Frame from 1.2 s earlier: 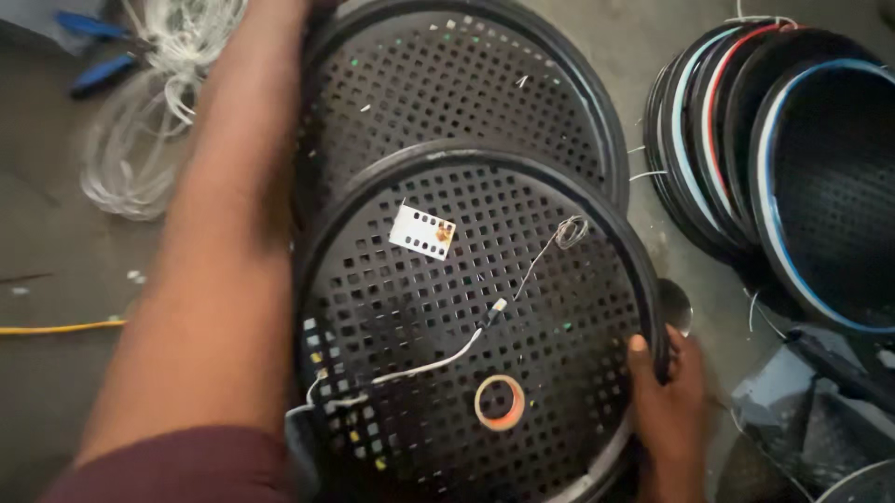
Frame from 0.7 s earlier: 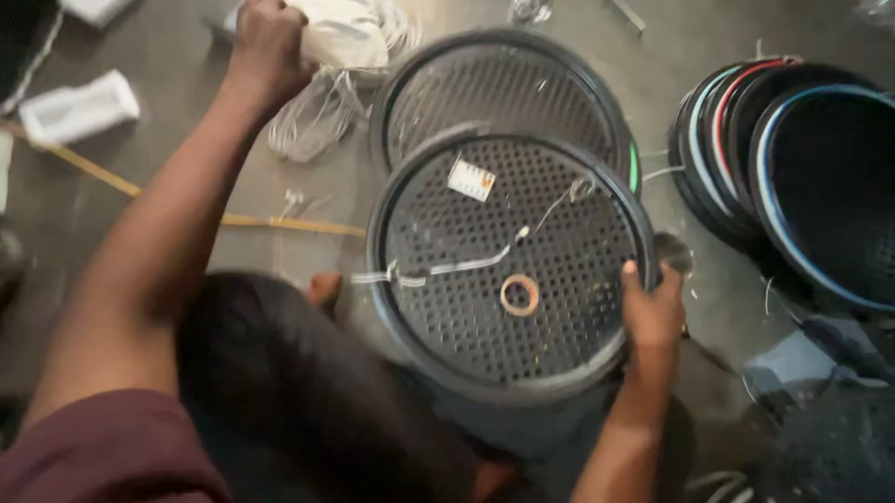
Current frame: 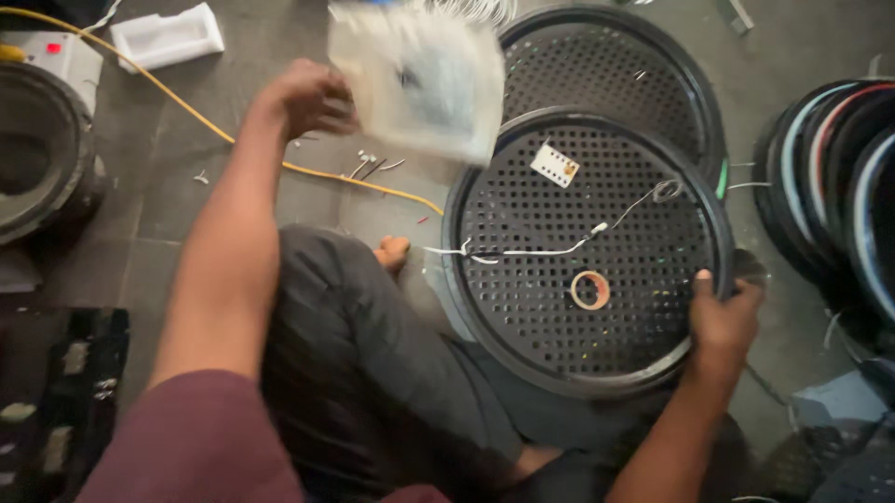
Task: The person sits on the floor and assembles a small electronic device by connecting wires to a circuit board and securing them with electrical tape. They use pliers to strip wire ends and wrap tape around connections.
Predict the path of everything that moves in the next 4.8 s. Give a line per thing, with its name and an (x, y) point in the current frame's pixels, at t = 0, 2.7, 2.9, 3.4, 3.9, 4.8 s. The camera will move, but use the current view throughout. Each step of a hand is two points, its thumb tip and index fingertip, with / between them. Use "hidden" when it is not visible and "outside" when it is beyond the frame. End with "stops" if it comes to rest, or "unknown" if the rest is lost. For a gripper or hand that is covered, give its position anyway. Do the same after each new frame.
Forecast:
clear plastic bag of cable ties: (417, 84) (391, 195) stops
black cable tie: hidden hidden (500, 232) (493, 290) (577, 237) (496, 257)
right hand: (701, 277)/(740, 283) (650, 248)/(652, 245) (569, 248)/(566, 241) (526, 260)/(533, 249) (597, 244)/(608, 243) (524, 269)/(527, 264)

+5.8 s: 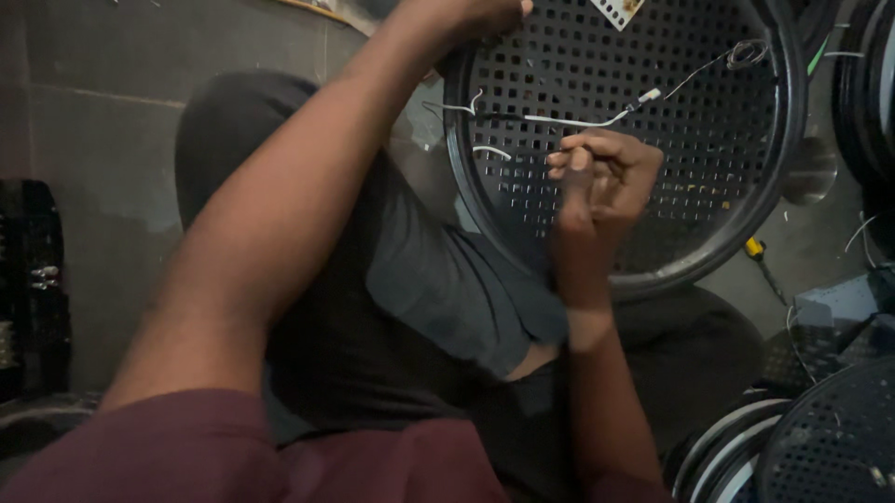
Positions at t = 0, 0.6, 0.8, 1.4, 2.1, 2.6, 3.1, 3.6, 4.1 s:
round black perforated speaker grille: (624, 115) (626, 114) (626, 111) (644, 120) (653, 149) (652, 150) (677, 195) (738, 202) (738, 202)
white wire with connector: (557, 120) (557, 120) (557, 120) (557, 120) (557, 120) (557, 120) (557, 120) (637, 138) (643, 135)
black cable tie: (534, 137) (521, 133) (518, 126) (507, 134) (510, 158) (505, 157) (533, 143) (560, 129) (568, 115)
left hand: outside/(510, 10) (529, 3)/(498, 7) (529, 0)/(496, 15) (534, 36)/(496, 66) (526, 38)/(515, 74) (534, 22)/(519, 70) (525, 40)/outside (544, 94)/(536, 69) (556, 115)/(547, 94)
right hand: (579, 150)/(590, 143) (571, 148)/(580, 138) (557, 147)/(568, 134) (540, 151)/(542, 143) (542, 170)/(548, 165) (547, 168)/(552, 163) (541, 195)/(539, 185) (569, 158)/(577, 148) (573, 138)/(582, 125)

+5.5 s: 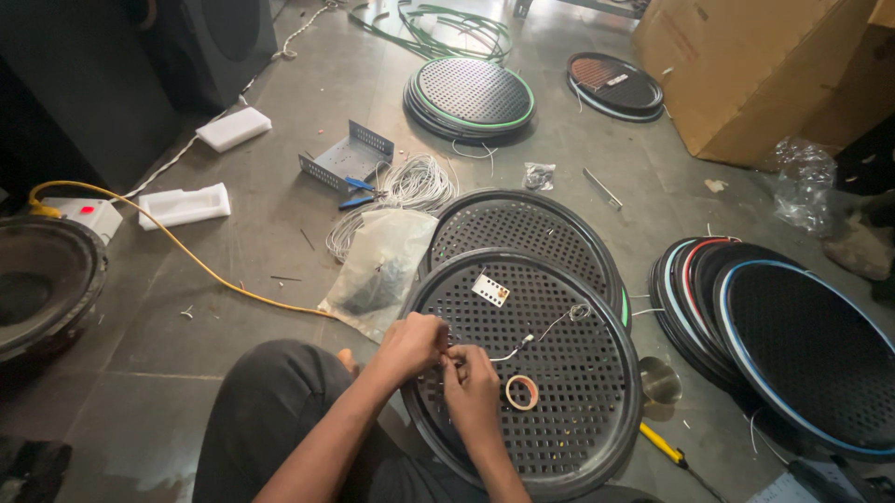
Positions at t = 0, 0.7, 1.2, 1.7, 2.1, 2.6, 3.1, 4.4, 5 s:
white wire with connector: (499, 359) (500, 348) (488, 344) (511, 344) (510, 353) (510, 344) (508, 350) (516, 355) (477, 339)
left hand: (444, 358)/(441, 345) (443, 346)/(435, 335) (445, 350)/(438, 333) (447, 349)/(443, 341) (464, 357)/(449, 347) (450, 339)/(454, 322) (452, 344)/(453, 333) (446, 350)/(442, 344) (480, 357)/(466, 312)
right hand: (447, 359)/(452, 354) (451, 345)/(454, 339) (449, 351)/(450, 348) (470, 344)/(474, 342) (466, 353)/(470, 351) (469, 356)/(465, 345) (467, 364)/(462, 353) (462, 354)/(465, 345) (555, 328)/(550, 319)

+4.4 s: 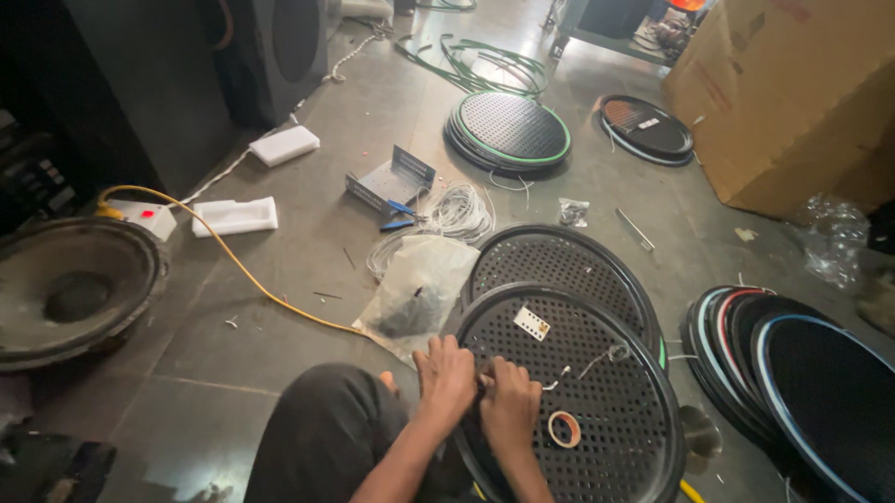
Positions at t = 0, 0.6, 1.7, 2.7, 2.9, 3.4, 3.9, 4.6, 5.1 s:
clear plastic bag of cable ties: (417, 296) (417, 296) (417, 296) (417, 296) (417, 296) (389, 303) (399, 293) (432, 295) (432, 295)
white wire with connector: (550, 387) (510, 366) (474, 357) (474, 348) (493, 356) (492, 355) (494, 358) (505, 349) (505, 349)
black cable tie: hidden hidden hidden hidden hidden hidden hidden (503, 328) (503, 348)
left hand: (468, 371)/(463, 365) (502, 382)/(490, 335) (528, 371)/(529, 362) (532, 352)/(524, 336) (474, 267)/(470, 264) (384, 283)/(382, 277) (383, 282)/(385, 279) (480, 286)/(474, 291) (488, 304)/(485, 309)
right hand: (485, 378)/(488, 369) (579, 360)/(574, 350) (568, 368)/(562, 355) (547, 372)/(545, 363) (543, 374)/(542, 365) (545, 375)/(543, 365) (542, 376)/(542, 367) (533, 348)/(525, 347) (522, 368)/(517, 371)

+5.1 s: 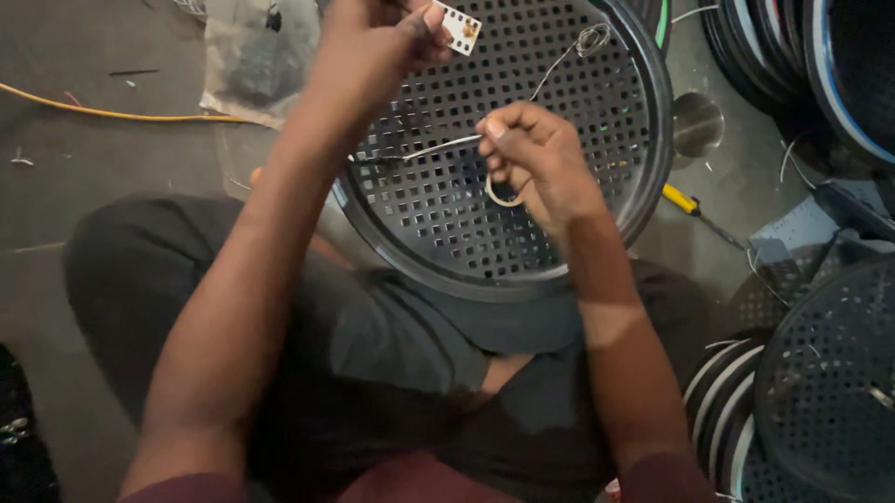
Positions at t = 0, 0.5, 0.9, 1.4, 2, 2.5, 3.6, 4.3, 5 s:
white wire with connector: (434, 148) (434, 148) (434, 148) (434, 148) (434, 148) (434, 148) (434, 148) (473, 130) (463, 137)
black cable tie: (464, 98) (554, 146) (557, 143) (584, 147) (590, 149) (587, 159) (559, 143) (561, 139) (572, 110)
left hand: (426, 12)/(423, 23) (377, 53)/(330, 46) outside/(346, 15) (408, 32)/(433, 43) (467, 125)/(476, 133) (481, 142)/(482, 145) (294, 91)/(263, 54) (545, 96)/(542, 95) (548, 102)/(560, 93)
right hand: (500, 127)/(492, 130) (590, 152)/(582, 166) (597, 154)/(591, 165) (631, 155)/(619, 166) (637, 158)/(625, 170) (617, 169)/(611, 179) (563, 160)/(563, 166) (567, 151)/(568, 157) (573, 120)/(586, 108)

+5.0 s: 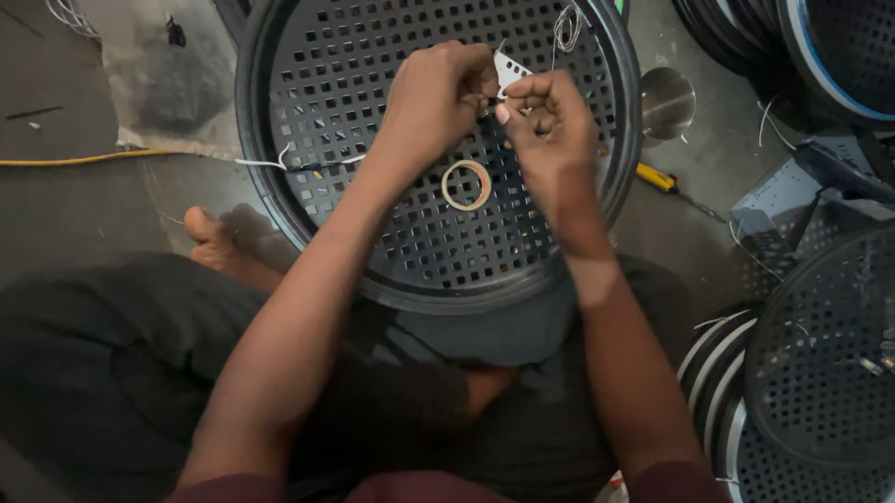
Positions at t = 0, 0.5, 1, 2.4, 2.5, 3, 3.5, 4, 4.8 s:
white wire with connector: (352, 159) (350, 159) (350, 160) (337, 161) (331, 164) (319, 165) (337, 162) stops
black cable tie: (496, 99) (490, 100) (489, 101) (489, 100) (484, 102) (494, 116) (466, 122) (466, 114) (475, 108)
left hand: (470, 92)/(481, 82) (472, 96)/(476, 83) (463, 95)/(471, 82) (472, 104)/(472, 97) (469, 105)/(470, 103) (454, 138)/(453, 113) (437, 117)/(446, 110) (452, 111)/(449, 102) (446, 111)/(452, 109)
right hand: (499, 111)/(511, 96) (494, 110)/(504, 99) (497, 109)/(505, 103) (501, 104)/(505, 96) (500, 104)/(504, 95) (516, 83)/(519, 76) (478, 148)/(474, 113) (477, 129)/(480, 96) (489, 104)/(502, 82)

